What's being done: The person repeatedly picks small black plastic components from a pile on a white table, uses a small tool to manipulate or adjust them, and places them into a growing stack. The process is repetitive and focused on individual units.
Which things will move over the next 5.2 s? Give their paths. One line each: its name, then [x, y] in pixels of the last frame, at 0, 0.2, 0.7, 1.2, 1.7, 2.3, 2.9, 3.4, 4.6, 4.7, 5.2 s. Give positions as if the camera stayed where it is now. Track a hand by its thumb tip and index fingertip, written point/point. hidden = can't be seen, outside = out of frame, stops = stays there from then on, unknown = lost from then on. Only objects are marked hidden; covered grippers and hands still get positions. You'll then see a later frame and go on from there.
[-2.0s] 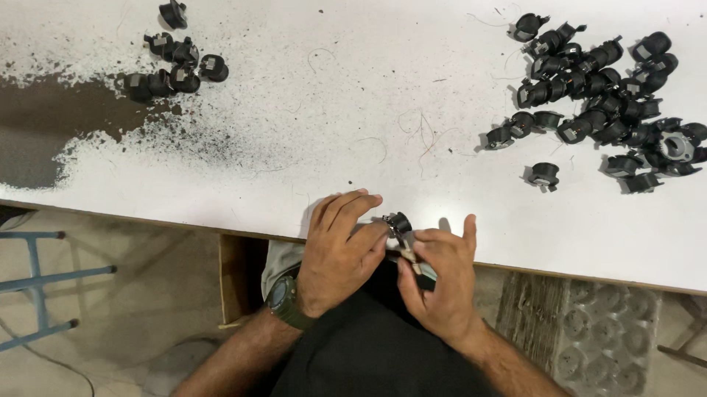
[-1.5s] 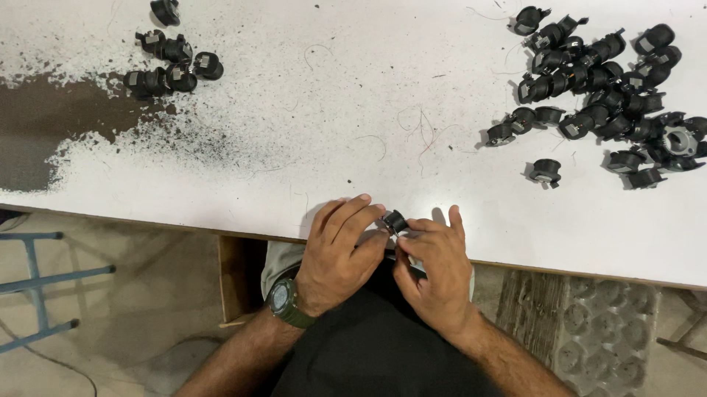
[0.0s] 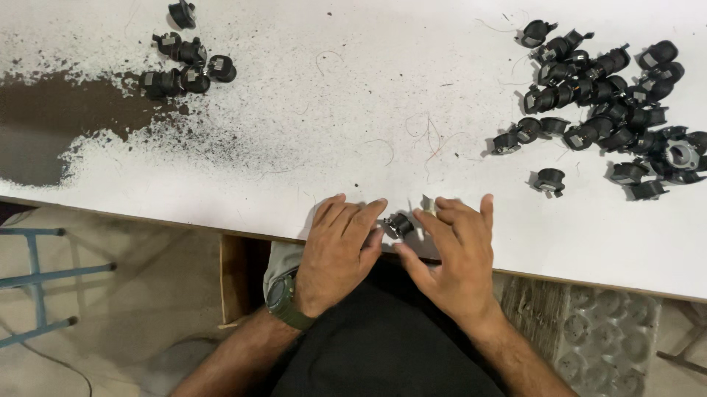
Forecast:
small cutter with taped handle: [429, 206] [415, 208] [405, 212] [414, 208] [421, 270] [486, 216] [436, 209] [421, 213] [416, 264] stops
black plastic coil bobbin: [399, 226] [397, 225] [399, 229] [399, 228] [397, 232] [504, 111] stops
black plastic coil bobbin: [194, 79] [194, 79] [194, 79] [194, 79] [194, 79] [194, 79] [373, 198] [402, 227] [397, 228] stops
flat dark brown block: [421, 245] [412, 246] [405, 248] [415, 247] hidden hidden [442, 244] [416, 246] hidden hidden hidden
left hand: [379, 232]/[380, 205] [373, 233]/[377, 220] [375, 246]/[378, 235] [374, 238]/[367, 236] [388, 246]/[378, 242] [264, 134]/[238, 131] [385, 205]/[373, 191] [391, 245]/[389, 234] [382, 244]/[383, 240] stops
right hand: [403, 248]/[420, 219] [394, 242]/[404, 214] [387, 249]/[399, 222] [397, 251]/[408, 222] [405, 259]/[412, 248] [479, 219]/[489, 209] [429, 237]/[425, 219] [399, 246]/[413, 223] [404, 256]/[409, 249] [401, 261]/[405, 257] [403, 254]/[400, 249]

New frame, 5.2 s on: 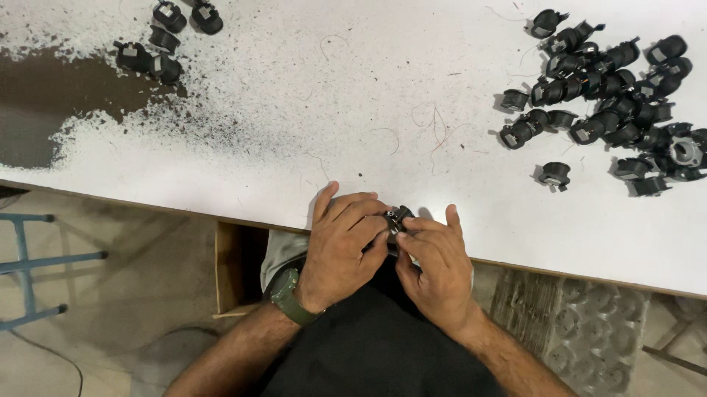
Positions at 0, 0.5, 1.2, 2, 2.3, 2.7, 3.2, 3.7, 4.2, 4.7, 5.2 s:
small cutter with taped handle: [411, 259] [422, 200] [413, 207] [417, 267] [421, 266] [511, 196] [445, 201] [423, 204] [440, 219] [421, 255] [418, 256]
black plastic coil bobbin: [399, 218] [404, 216] [405, 222] [404, 228] [404, 228] [524, 133] stops
black plastic coil bobbin: [166, 68] [166, 68] [166, 68] [166, 68] [166, 68] [166, 68] [319, 159] [410, 218] stops
left hand: [382, 237]/[386, 231] [379, 224]/[406, 196] [376, 239]/[383, 227] [385, 240]/[380, 232] [388, 238]/[384, 231] [232, 116]/[197, 117] [329, 162]/[327, 158] [381, 227]/[407, 202] [390, 229]/[389, 218] [390, 231]/[390, 226] [389, 229]/[388, 224]
right hand: [403, 247]/[401, 242] [400, 231]/[413, 207] [391, 240]/[402, 217] [404, 255]/[409, 243] [405, 256]/[409, 245] [501, 196]/[515, 187] [429, 225]/[433, 201] [396, 232]/[416, 216] [411, 239]/[424, 223] [408, 243]/[415, 237] [405, 247]/[412, 241]

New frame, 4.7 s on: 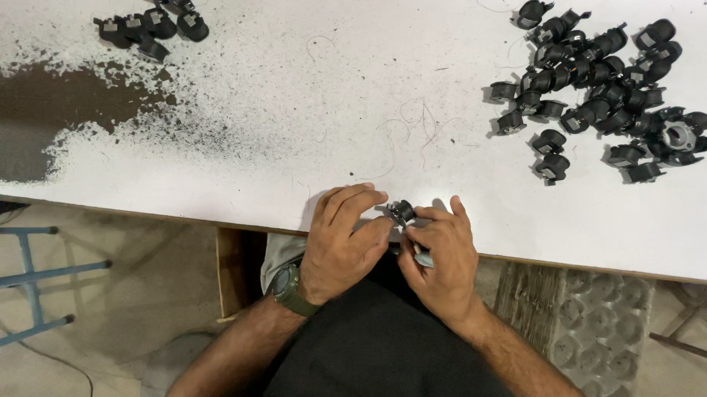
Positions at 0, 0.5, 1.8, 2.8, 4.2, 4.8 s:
small cutter with taped handle: [418, 251] [415, 252] [416, 237] [416, 201] [461, 204] [439, 194]
black plastic coil bobbin: [401, 212] [401, 215] [401, 215] [395, 220] [447, 173] [509, 144]
black plastic coil bobbin: [152, 50] [152, 50] [152, 50] [152, 50] [152, 50] [278, 95]
left hand: [386, 228]/[386, 223] [385, 227]/[384, 222] [382, 226]/[385, 206] [375, 220]/[375, 214] [371, 193]/[362, 194] [295, 101]/[274, 84]
right hand: [405, 240]/[411, 233] [402, 244]/[408, 237] [412, 237]/[411, 228] [391, 238]/[400, 212] [446, 197]/[451, 188] [446, 208]/[435, 201]

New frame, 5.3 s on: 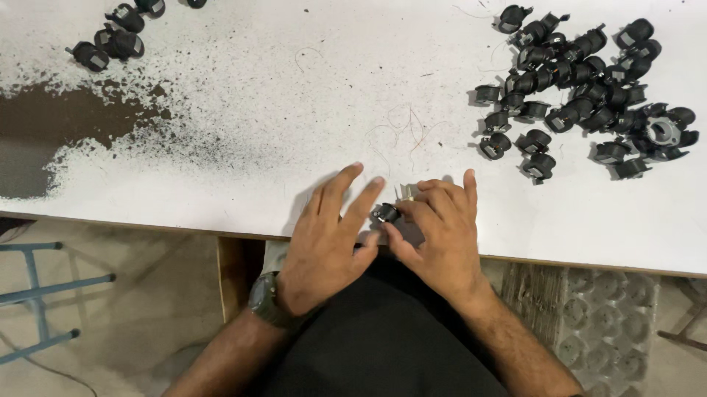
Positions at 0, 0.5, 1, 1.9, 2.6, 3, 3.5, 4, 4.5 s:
small cutter with taped handle: [405, 195] [414, 207] [409, 196] [406, 253] [400, 258] [400, 257] [413, 197] [405, 204] [403, 205]
left hand: [374, 234]/[378, 184] [365, 232]/[364, 224] [376, 227]/[376, 211] [368, 235]/[371, 230] [369, 233]/[371, 227] [371, 233]/[373, 227] [376, 211]/[372, 211] [364, 230]/[362, 225] [357, 228]/[356, 223]
right hand: [389, 230]/[402, 206] [396, 232]/[402, 216] [389, 235]/[399, 205] [392, 244]/[394, 234] [393, 248]/[395, 244] [393, 244]/[390, 242] [392, 237]/[404, 207] [383, 234]/[395, 212] [380, 237]/[392, 213]

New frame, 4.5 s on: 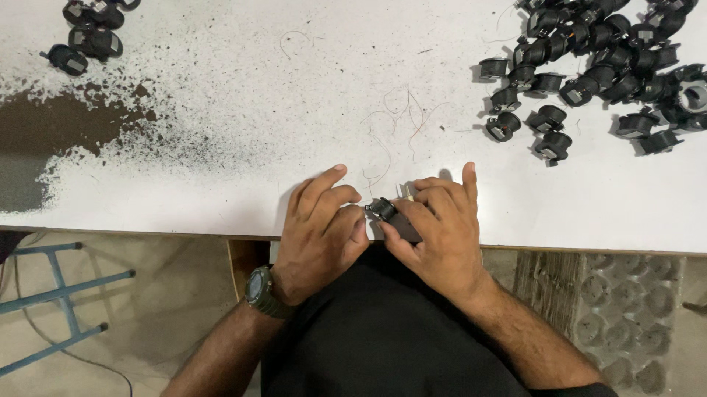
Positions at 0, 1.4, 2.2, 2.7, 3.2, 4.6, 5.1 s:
small cutter with taped handle: [408, 194] [419, 254] [462, 124] [311, 232] [440, 206] [408, 189] [429, 191]
black plastic coil bobbin: [381, 208] [398, 222] hidden hidden hidden hidden hidden
black plastic coil bobbin: hidden hidden hidden hidden [362, 172] [386, 216] [400, 212]
bunch of black plastic bobbins: [92, 33] [92, 33] [192, 4] outside [358, 127] [349, 127] [349, 127]
flat dark brown block: [403, 227] hidden hidden hidden hidden [411, 225] [419, 229]
left hand: [361, 220]/[359, 216] [386, 232]/[379, 226] unknown
right hand: [385, 228]/[396, 203] [405, 246]/[407, 240] [457, 132]/[467, 117] [313, 240]/[303, 223] [438, 213]/[442, 209] [390, 236]/[394, 202] [399, 230]/[414, 202]

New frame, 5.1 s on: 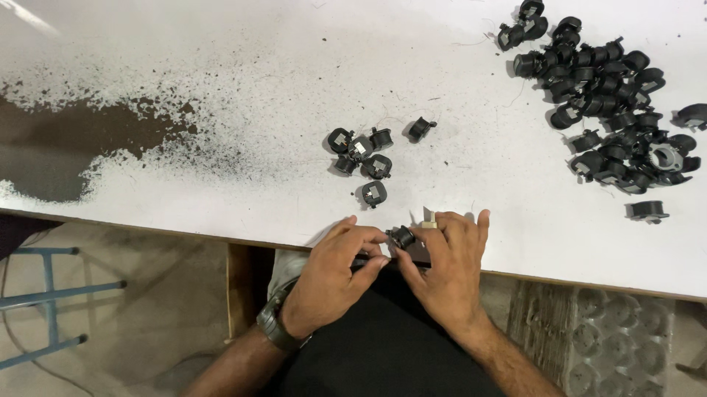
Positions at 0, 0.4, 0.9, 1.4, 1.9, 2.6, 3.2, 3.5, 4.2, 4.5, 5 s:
small cutter with taped handle: [429, 221] [429, 223] [427, 221] [428, 225] [426, 225] [429, 225] [449, 244] [422, 272] [413, 271] stops
left hand: [383, 262]/[382, 237] [396, 256]/[377, 242] [358, 237]/[350, 243] [402, 250]/[385, 251] [355, 253]/[344, 252] [385, 259]/[379, 260] [393, 259]/[392, 239] [385, 255]/[386, 243] stops
right hand: [399, 254]/[415, 229] [399, 256]/[416, 228] [395, 254]/[414, 229] [401, 256]/[416, 231] [391, 250]/[414, 232] [395, 253]/[415, 232] [426, 252]/[428, 238] [408, 268]/[416, 255] [402, 267]/[408, 257] [403, 267]/[408, 260] [402, 266]/[405, 265]

